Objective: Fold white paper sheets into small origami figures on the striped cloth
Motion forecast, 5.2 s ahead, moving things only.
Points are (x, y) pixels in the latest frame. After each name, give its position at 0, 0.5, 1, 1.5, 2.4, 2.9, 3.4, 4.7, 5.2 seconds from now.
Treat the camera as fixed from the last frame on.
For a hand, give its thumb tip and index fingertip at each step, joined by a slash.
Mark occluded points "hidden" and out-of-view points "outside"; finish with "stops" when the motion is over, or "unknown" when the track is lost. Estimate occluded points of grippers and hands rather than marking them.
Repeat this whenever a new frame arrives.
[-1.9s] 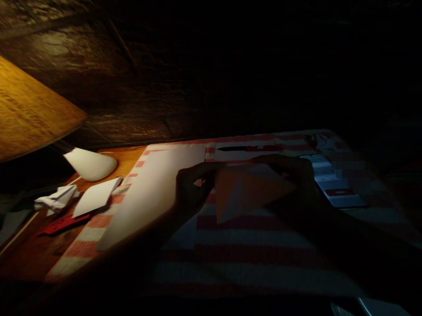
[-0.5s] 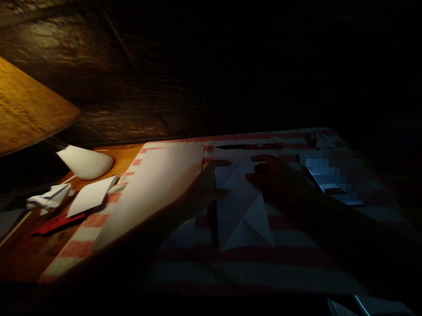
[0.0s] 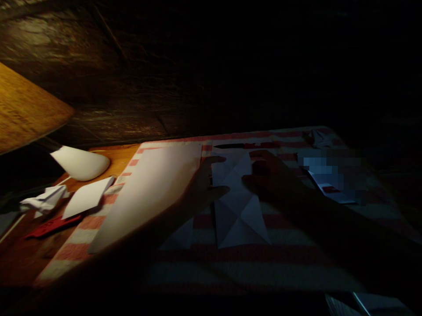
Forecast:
creased white origami paper: (237, 197) (237, 197) (238, 202) (238, 209) (238, 194) (242, 198) (242, 206) (237, 175) (239, 178)
left hand: (234, 189)/(224, 162) (236, 202)/(221, 158) (231, 223)/(244, 190) (226, 241)/(251, 211) (226, 209)/(238, 188) (225, 202)/(230, 199) (225, 209)/(233, 209) (227, 192)/(222, 194) (233, 194)/(226, 185)
right hand: (244, 178)/(248, 158) (239, 191)/(245, 150) (242, 183)/(241, 164) (261, 215)/(237, 188) (244, 205)/(244, 196) (250, 200)/(247, 195) (255, 204)/(236, 200) (246, 190)/(249, 180) (241, 194)/(247, 169)

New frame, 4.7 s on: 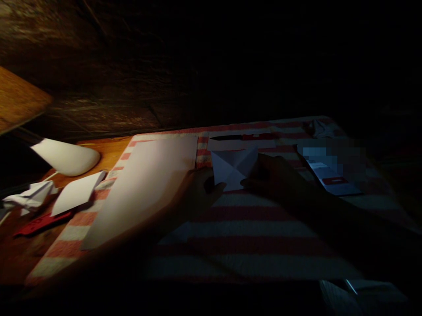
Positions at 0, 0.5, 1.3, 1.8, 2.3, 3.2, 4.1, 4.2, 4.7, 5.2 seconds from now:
left hand: (224, 185)/(219, 188) (230, 188)/(223, 178) (223, 188)/(224, 175) (221, 189)/(224, 175) (220, 183)/(216, 172) (222, 179)/(213, 183) (229, 170)/(222, 173) (229, 170)/(222, 173) (229, 171)/(223, 171) (228, 173)/(222, 175)
right hand: (244, 183)/(247, 172) (239, 187)/(244, 162) (247, 181)/(245, 159) (253, 181)/(246, 163) (244, 176)/(250, 174) (240, 176)/(243, 164) (239, 172)/(240, 172) (239, 172)/(240, 172) (239, 172)/(240, 172) (239, 172)/(244, 178)

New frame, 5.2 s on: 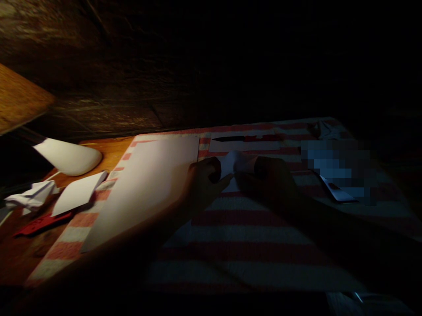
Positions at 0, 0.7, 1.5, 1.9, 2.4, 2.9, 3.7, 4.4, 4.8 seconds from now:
creased white origami paper: (235, 169) (234, 172) (233, 174) (233, 175) (236, 177) (236, 178) (232, 178) (234, 178) (236, 179)
left hand: (230, 175)/(224, 178) (228, 183)/(218, 189) (227, 184)/(224, 182) (223, 193)/(214, 192) (223, 195)/(221, 192) (219, 194)/(226, 196) (219, 191)/(227, 196) (220, 195)/(227, 195) (223, 198)/(228, 195)
right hand: (242, 174)/(248, 180) (240, 183)/(246, 184) (243, 189)/(244, 185) (248, 196)/(243, 189) (253, 196)/(242, 189) (252, 197)/(243, 198) (247, 193)/(233, 187) (248, 192)/(238, 188) (248, 192)/(238, 190)

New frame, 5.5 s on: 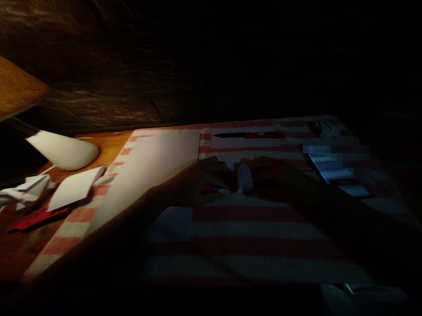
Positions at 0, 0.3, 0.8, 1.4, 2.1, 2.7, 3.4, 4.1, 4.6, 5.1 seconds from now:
creased white origami paper: (241, 176) (240, 176) (242, 176) (235, 179) (234, 180) (233, 182) (232, 183) (235, 182) stops
left hand: (224, 193)/(234, 193) (224, 194)/(234, 194) (241, 171)/(235, 173) (227, 182)/(239, 176) (231, 183)/(238, 180) (232, 192)/(241, 181) (231, 189)/(239, 177) (236, 189)/(239, 177) (233, 190)/(237, 190) (233, 188)/(237, 179)
right hand: (250, 193)/(241, 190) (247, 191)/(244, 187) (245, 180)/(248, 174) (239, 188)/(243, 179) (242, 191)/(240, 178) (239, 193)/(245, 184) (241, 193)/(243, 182) (243, 195)/(241, 182) (244, 195)/(246, 186) (243, 194)/(244, 185)

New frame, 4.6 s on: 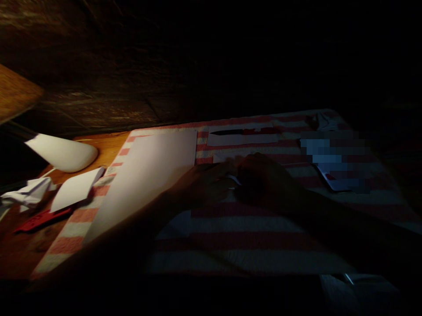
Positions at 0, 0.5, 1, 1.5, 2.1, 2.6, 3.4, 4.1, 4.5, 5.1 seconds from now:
left hand: (230, 187)/(234, 186) (230, 185)/(234, 176) (229, 186)/(234, 175) (230, 186)/(232, 180) (222, 181)/(231, 177) (227, 176)/(232, 170) (223, 182)/(230, 177) (220, 183)/(233, 180) (228, 190)/(238, 182) (227, 189)/(234, 183)
right hand: (241, 191)/(242, 182) (241, 191)/(241, 181) (240, 189)/(238, 179) (237, 189)/(235, 177) (239, 189)/(234, 176) (235, 184)/(238, 174) (238, 186)/(242, 179) (242, 188)/(241, 183) (243, 188)/(240, 184) (240, 190)/(238, 183)

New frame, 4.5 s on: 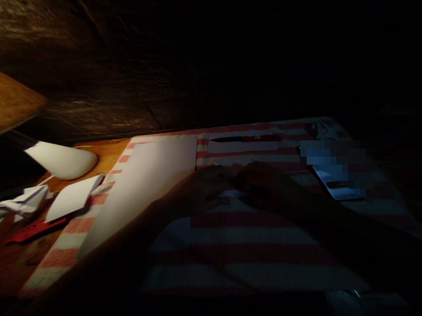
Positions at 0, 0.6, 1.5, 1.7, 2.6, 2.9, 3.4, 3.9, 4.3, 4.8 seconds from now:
left hand: (229, 199)/(239, 190) (227, 198)/(235, 192) (216, 196)/(231, 197) (214, 197)/(233, 196) (221, 201)/(231, 199) (221, 198)/(232, 196) (231, 198)/(234, 194) stops
right hand: (244, 197)/(241, 193) (241, 199)/(239, 192) (232, 198)/(232, 186) (233, 197)/(233, 188) (233, 197)/(231, 190) (244, 200)/(236, 194) (248, 199)/(252, 194) (254, 197)/(256, 191) stops

